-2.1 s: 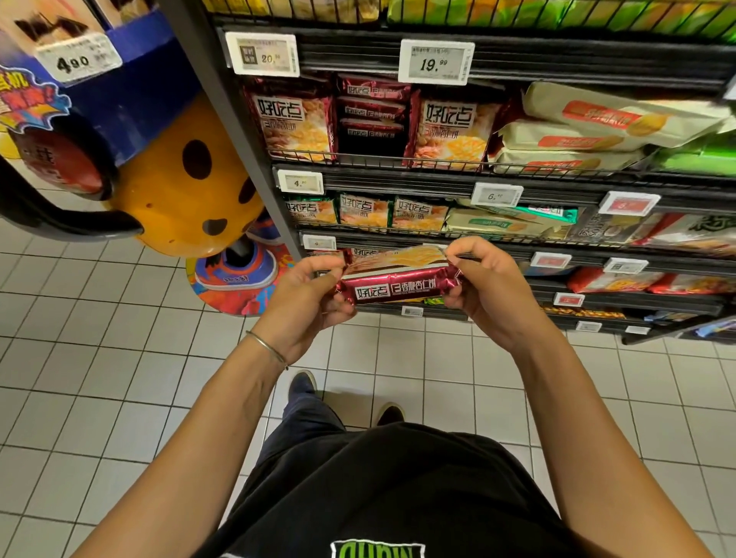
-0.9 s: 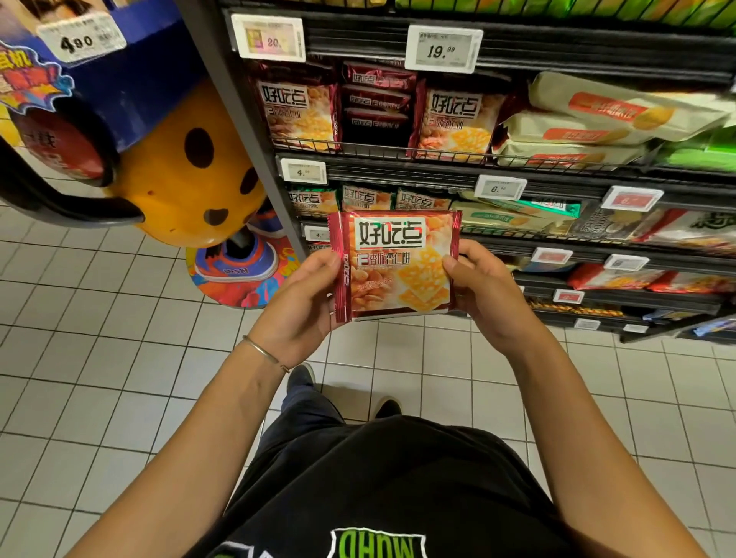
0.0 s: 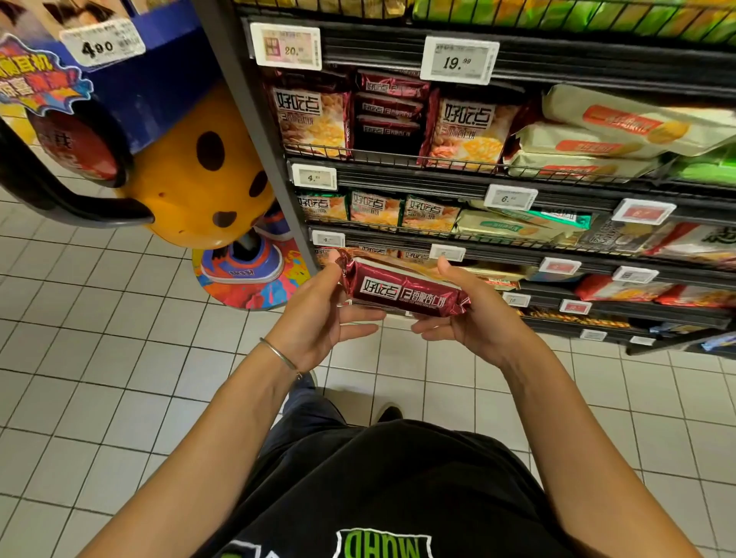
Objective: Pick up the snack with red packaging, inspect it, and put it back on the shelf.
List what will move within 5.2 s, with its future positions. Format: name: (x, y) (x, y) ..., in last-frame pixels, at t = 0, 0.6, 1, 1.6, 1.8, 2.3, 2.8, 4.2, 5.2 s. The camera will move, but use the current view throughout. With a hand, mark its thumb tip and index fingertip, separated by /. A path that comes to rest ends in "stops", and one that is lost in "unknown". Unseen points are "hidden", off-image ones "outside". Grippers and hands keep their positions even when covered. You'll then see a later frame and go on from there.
red biscuit packet: (403, 285) (387, 287) (388, 286) (399, 273) (401, 277) (405, 271) (389, 277) (383, 301) (387, 277)
left hand: (342, 255)/(368, 268) (338, 251)/(375, 268) (356, 281)/(373, 289) (368, 283)/(408, 317) (360, 272)/(406, 303) (351, 251)/(376, 263) (363, 258)/(378, 267) (391, 306)/(364, 257) (355, 279)/(351, 266)
right hand: (437, 261)/(419, 270) (427, 277)/(433, 259) (444, 271)/(420, 266) (448, 262)/(440, 256) (452, 265)/(441, 257) (436, 275)/(433, 247) (403, 272)/(397, 282) (401, 279)/(391, 278) (433, 264)/(441, 276)

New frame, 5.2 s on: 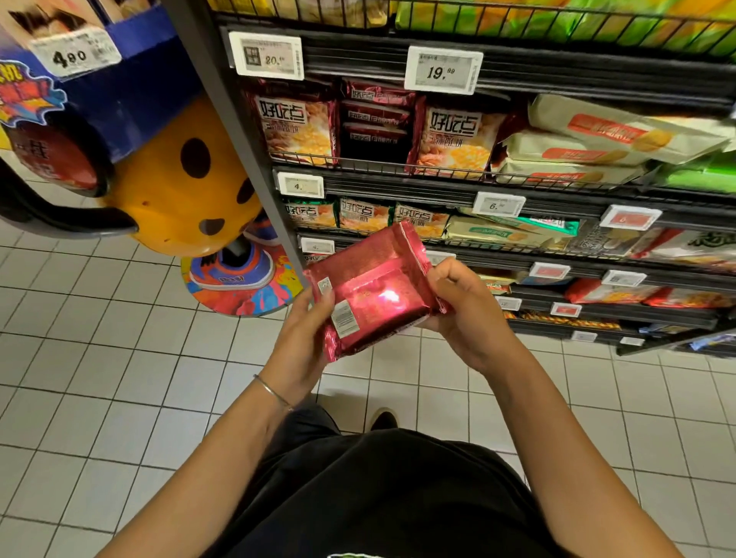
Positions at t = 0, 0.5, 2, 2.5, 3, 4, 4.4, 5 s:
red biscuit packet: (374, 290) (372, 294) (389, 308) (389, 304) (387, 294) (395, 295) (396, 292) (385, 295)
left hand: (341, 293)/(338, 278) (326, 283)/(316, 275) (335, 314)/(341, 311) (385, 295)/(388, 297) (350, 278)/(396, 301) (338, 288)/(363, 300) (341, 292)/(369, 301) (331, 278)/(354, 289)
right hand: (421, 276)/(429, 290) (425, 289)/(427, 297) (429, 281)/(411, 287) (387, 289)/(401, 315) (420, 285)/(408, 298) (448, 273)/(436, 291) (444, 275)/(425, 281) (433, 282)/(412, 289)

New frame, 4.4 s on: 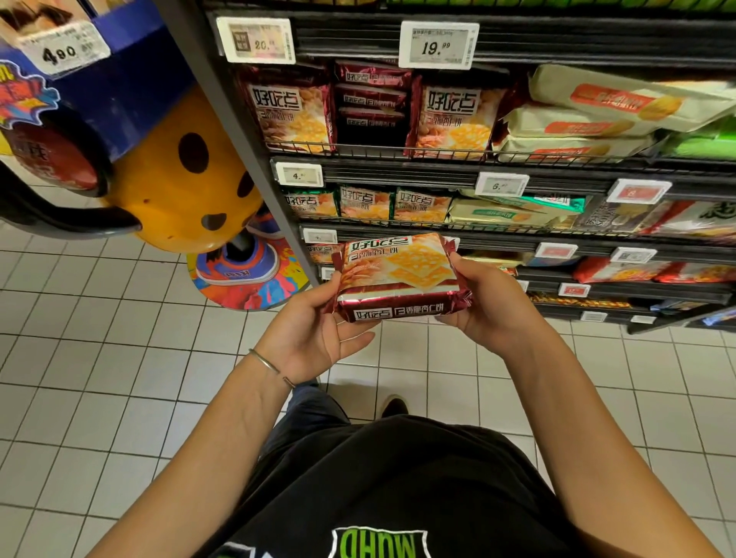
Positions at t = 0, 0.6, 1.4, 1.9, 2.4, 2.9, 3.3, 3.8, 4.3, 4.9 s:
red biscuit packet: (399, 277) (388, 280) (380, 262) (379, 261) (386, 257) (378, 190) (370, 133) (360, 142) (347, 158) (342, 163)
left hand: (343, 279)/(372, 288) (332, 265)/(357, 276) (320, 260)/(345, 266) (354, 282)/(351, 260) (354, 273)/(350, 243) (357, 187)/(352, 187) (341, 130)/(335, 124) (326, 152)/(326, 150) (321, 185)/(317, 147) (318, 188)/(317, 151)
right hand: (447, 258)/(428, 265) (436, 265)/(415, 274) (435, 256)/(416, 269) (431, 266)/(431, 268) (407, 279)/(414, 237) (390, 212)/(406, 176) (372, 165)/(394, 145) (398, 129)/(388, 145) (385, 182)/(383, 142) (384, 185)/(361, 144)

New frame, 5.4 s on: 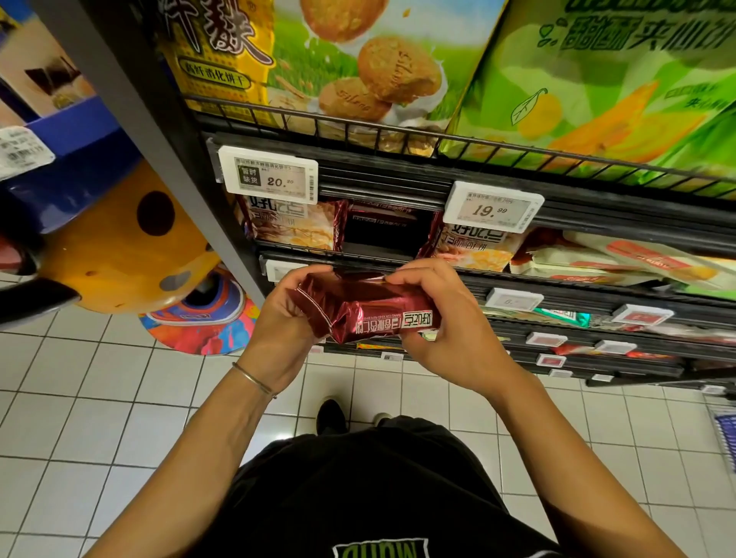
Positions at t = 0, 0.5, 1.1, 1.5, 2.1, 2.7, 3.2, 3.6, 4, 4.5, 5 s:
red biscuit packet: (368, 307) (402, 245) (377, 235) (376, 234) (385, 231) stops
red biscuit packet: (474, 246) (474, 246) (474, 246) (474, 246) (474, 246) (476, 248) (475, 248) (465, 281) (445, 363) (449, 493) outside
left hand: (337, 302)/(332, 272) (331, 257)/(324, 215) (315, 247)/(307, 222) (331, 216)/(302, 238) (332, 215)/(308, 234) (332, 215)/(315, 239) (330, 217)/(316, 240) (356, 221)/(324, 234) (432, 362)/(414, 326) (396, 500)/(409, 476) (388, 549)/(410, 557)
right hand: (399, 335)/(389, 281) (414, 268)/(429, 230) (401, 235)/(431, 261) (404, 233)/(417, 253) (466, 239)/(474, 228) (482, 244)/(501, 253) (516, 243)/(523, 243) (492, 277)/(499, 276) (472, 342)/(479, 330) (516, 468)/(505, 483) (563, 536)/(551, 557)

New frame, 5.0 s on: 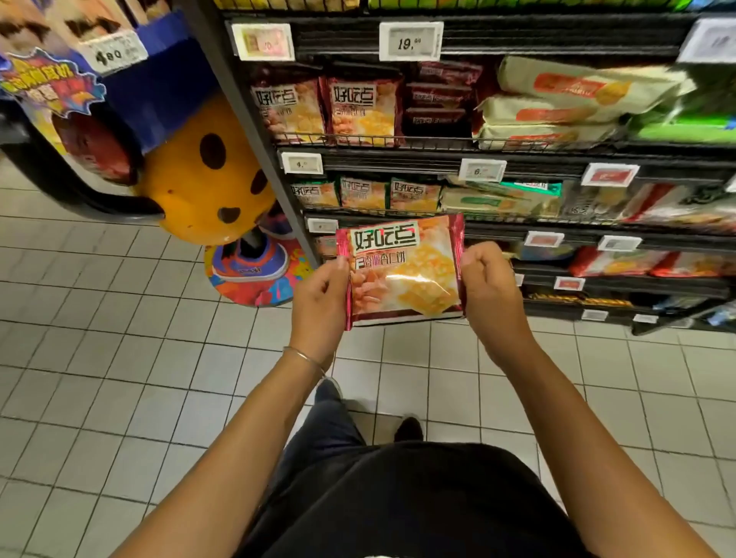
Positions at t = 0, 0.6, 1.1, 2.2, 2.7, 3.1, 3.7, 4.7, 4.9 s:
red biscuit packet: (401, 270) (415, 267) (441, 251) (456, 273) (441, 283) (462, 293) (449, 291) (437, 283) (433, 286)
left hand: (339, 260)/(360, 283) (352, 250)/(365, 269) (371, 232)/(383, 227) (361, 231)/(374, 234) (359, 244)/(365, 246) (380, 266)/(398, 268) (377, 287)/(388, 285) (365, 279)/(373, 284) (358, 286)/(372, 292)
right hand: (468, 257)/(458, 268) (470, 251)/(458, 262) (476, 248)/(464, 255) (501, 246)/(496, 256) (489, 251)/(481, 266) (509, 247)/(498, 261) (492, 250)/(480, 254) (479, 259)/(466, 241) (481, 263)/(465, 247)

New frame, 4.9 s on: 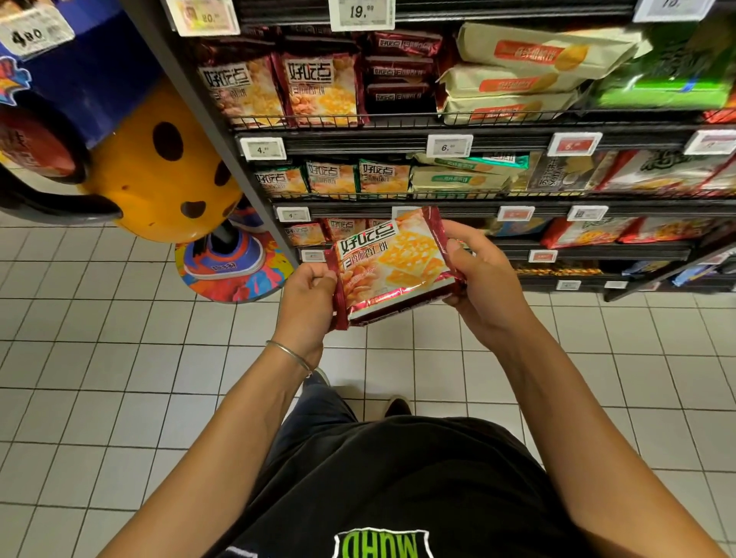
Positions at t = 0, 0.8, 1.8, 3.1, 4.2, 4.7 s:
red biscuit packet: (391, 266) (383, 268) (384, 259) (403, 264) (398, 259) (409, 260)
left hand: (327, 273)/(342, 278) (320, 268)/(335, 264) (340, 250)/(356, 252) (381, 286)/(369, 255) (368, 237)/(359, 230) (379, 243)/(365, 222)
right hand: (449, 240)/(432, 225) (431, 255)/(415, 262) (432, 247)/(410, 247) (426, 262)/(427, 239) (424, 259)/(394, 277) (431, 259)/(400, 274)

